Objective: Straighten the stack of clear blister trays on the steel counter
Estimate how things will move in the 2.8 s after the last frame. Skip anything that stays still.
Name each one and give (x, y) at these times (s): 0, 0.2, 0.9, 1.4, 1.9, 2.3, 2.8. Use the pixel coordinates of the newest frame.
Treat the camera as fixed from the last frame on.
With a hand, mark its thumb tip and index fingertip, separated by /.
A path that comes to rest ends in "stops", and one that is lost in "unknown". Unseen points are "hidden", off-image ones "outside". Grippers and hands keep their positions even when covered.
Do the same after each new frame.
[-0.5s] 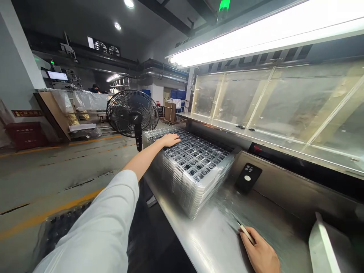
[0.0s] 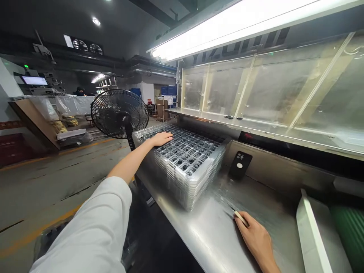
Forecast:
left hand: (172, 138)/(173, 135) (172, 140)/(172, 137) (197, 148)/(196, 142) (206, 150)/(206, 146) (200, 158)/(203, 153) (184, 182)/(192, 169) (182, 176)/(190, 170)

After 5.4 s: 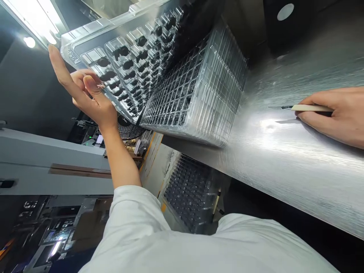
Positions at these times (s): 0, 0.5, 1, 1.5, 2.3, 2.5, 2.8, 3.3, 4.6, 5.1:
clear blister tray with black parts: (130, 59) (126, 58) (146, 62) (164, 90) (164, 102) (159, 103) stops
cream-handled trimming knife: hidden hidden hidden (310, 106) (309, 107) (302, 107) (309, 106) (309, 105) hidden hidden
left hand: (86, 85)/(50, 52) (80, 82)/(35, 38) (110, 93)/(84, 66) (153, 120)/(151, 109) (183, 137)/(173, 122) (191, 135)/(181, 120) (193, 131)/(182, 119) (195, 129)/(187, 116) unknown

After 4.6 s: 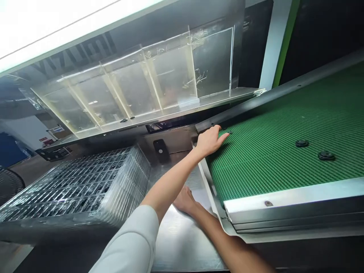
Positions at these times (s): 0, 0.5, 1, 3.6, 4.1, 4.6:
left hand: (228, 134)/(220, 130) (228, 126)/(225, 124) (227, 128)/(224, 127) (327, 164)/(294, 165) (309, 161)/(281, 163) (181, 187)/(178, 202)

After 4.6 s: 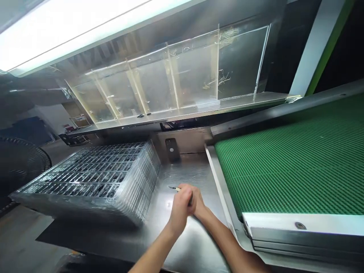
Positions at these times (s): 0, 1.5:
left hand: (196, 190)/(189, 205) (180, 171)/(182, 186)

